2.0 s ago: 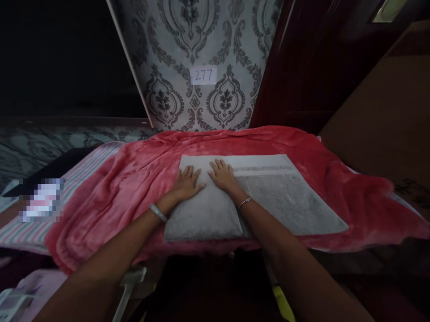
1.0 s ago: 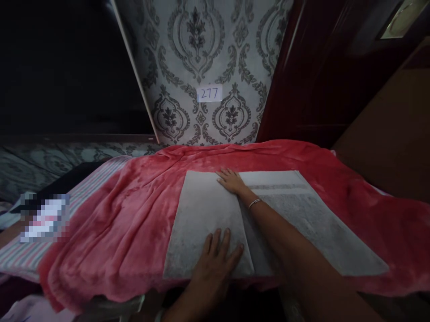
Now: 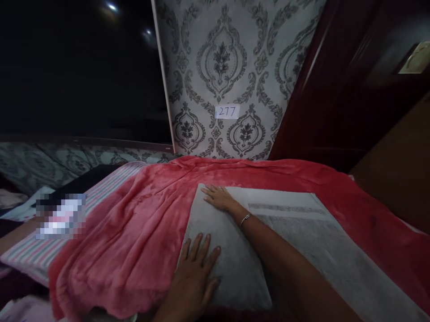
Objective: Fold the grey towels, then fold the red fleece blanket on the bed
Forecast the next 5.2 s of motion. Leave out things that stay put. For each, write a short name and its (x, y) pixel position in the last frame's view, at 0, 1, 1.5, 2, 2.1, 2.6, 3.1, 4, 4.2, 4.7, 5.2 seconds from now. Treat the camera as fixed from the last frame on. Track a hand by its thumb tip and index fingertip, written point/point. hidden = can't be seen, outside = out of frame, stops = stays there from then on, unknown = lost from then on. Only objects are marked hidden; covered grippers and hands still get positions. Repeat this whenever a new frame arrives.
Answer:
grey towel: (275, 243) (275, 243) (286, 254) (287, 272) (283, 278) (247, 245) (249, 251) (246, 239) (244, 238) stops
left hand: (212, 278)/(222, 249) (213, 261)/(216, 240) (247, 225)/(246, 208) (245, 215)/(247, 208) (232, 203)/(236, 199) (233, 203)/(229, 192) (235, 204)/(237, 189) (222, 206)/(223, 192) (220, 206)/(222, 191) (222, 206)/(223, 192) (225, 194)/(222, 185)
right hand: (205, 198)/(202, 189) (309, 228)/(310, 213) (370, 258)/(360, 248) (342, 236)/(327, 227) (308, 228)/(294, 213) (249, 273)/(240, 236) (252, 278)/(232, 247) (226, 277)/(215, 260) (222, 281)/(213, 263) (241, 282)/(228, 263) (234, 270)/(228, 246)

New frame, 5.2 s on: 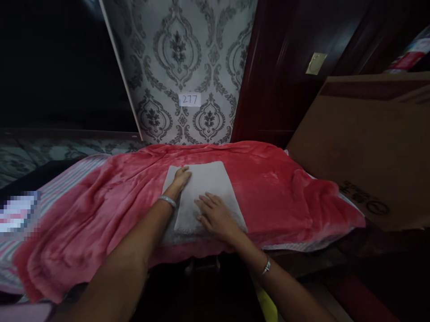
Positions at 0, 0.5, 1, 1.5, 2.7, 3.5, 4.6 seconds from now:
left hand: (191, 173)/(189, 167) (188, 176)/(191, 171) (200, 186)/(201, 176) (198, 228)/(203, 211) (191, 239)/(201, 223) (219, 246)/(233, 227) (206, 240)/(214, 222)
right hand: (196, 221)/(192, 207) (191, 231)/(185, 213) (192, 230)/(186, 215) (204, 204)/(195, 197) (180, 174)/(180, 167) (205, 187)/(200, 179) (191, 194)/(184, 186)

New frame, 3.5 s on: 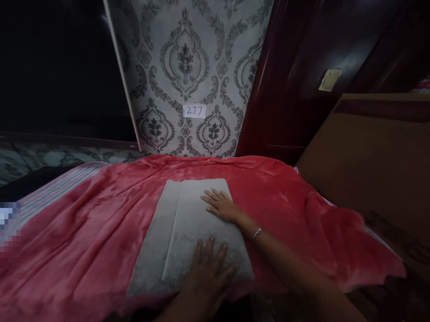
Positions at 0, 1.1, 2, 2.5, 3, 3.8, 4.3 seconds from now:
left hand: (218, 290)/(237, 267) (202, 286)/(214, 261) (193, 285)/(200, 258) (180, 287)/(189, 259) (180, 288)/(189, 262) (169, 281)/(185, 266) (202, 286)/(211, 257)
right hand: (206, 209)/(201, 198) (188, 217)/(182, 206) (183, 188)/(183, 181) (207, 242)/(201, 223) (230, 278)/(222, 251) (236, 277)/(226, 257) (241, 259)/(243, 233)

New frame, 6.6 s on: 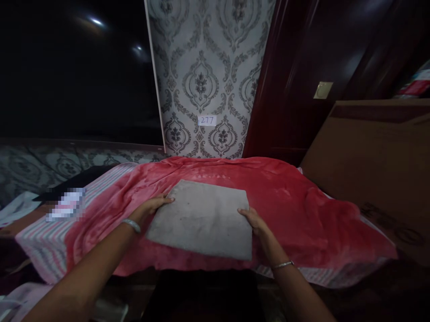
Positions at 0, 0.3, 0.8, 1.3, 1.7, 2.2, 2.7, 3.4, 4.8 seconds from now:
grey towel: (205, 218) (204, 197) (203, 205) stops
left hand: (179, 197)/(179, 192) (172, 176)/(173, 177) (175, 196)/(173, 196) (171, 197)/(170, 191) (186, 191)/(183, 184) (185, 191)/(183, 185) (186, 192)/(183, 185) (185, 191)/(183, 185) (179, 209)/(180, 199)
right hand: (237, 210)/(237, 207) (240, 186)/(239, 182) (234, 206)/(236, 198) (238, 207)/(240, 195) (193, 191)/(192, 183) (214, 194)/(219, 186) (210, 187)/(212, 180) (220, 185)/(222, 181) (233, 221)/(236, 209)

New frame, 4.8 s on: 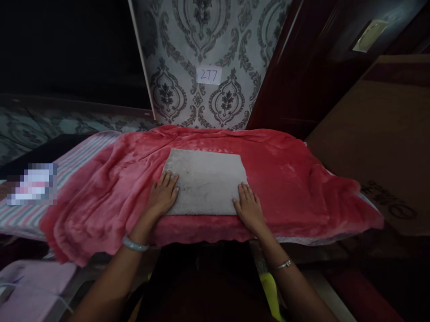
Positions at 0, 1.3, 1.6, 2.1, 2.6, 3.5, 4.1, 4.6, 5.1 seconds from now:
left hand: (176, 187)/(177, 176) (165, 197)/(170, 186) (165, 197)/(170, 185) (165, 198)/(169, 186) (165, 197)/(169, 186) (186, 172)/(185, 163) (182, 165)/(183, 158) (170, 160)/(175, 154) (170, 162)/(174, 156)
right hand: (235, 199)/(239, 186) (216, 214)/(221, 198) (191, 206)/(188, 193) (215, 194)/(215, 187) (200, 195)/(207, 180) (208, 163)/(214, 157) (200, 163)/(203, 157) (195, 161)/(196, 154) (184, 161)/(188, 155)

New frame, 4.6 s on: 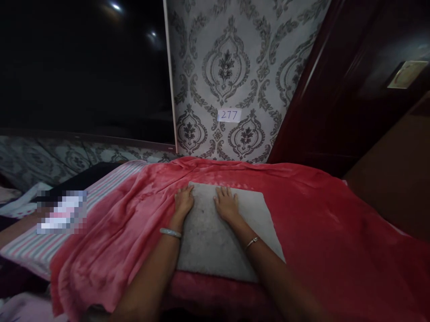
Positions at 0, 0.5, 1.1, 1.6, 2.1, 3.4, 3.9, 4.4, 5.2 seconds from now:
left hand: (188, 193)/(193, 187) (188, 195)/(192, 188) (188, 193)/(192, 185) (187, 197)/(185, 194) (179, 216)/(185, 195) unknown
right hand: (213, 197)/(215, 189) (203, 196)/(207, 188) (259, 208)/(261, 200) (267, 225)/(268, 214) (275, 245)/(269, 219) (261, 212)/(266, 221) (251, 211)/(252, 199) (243, 219)/(247, 206) (221, 221)/(221, 205)

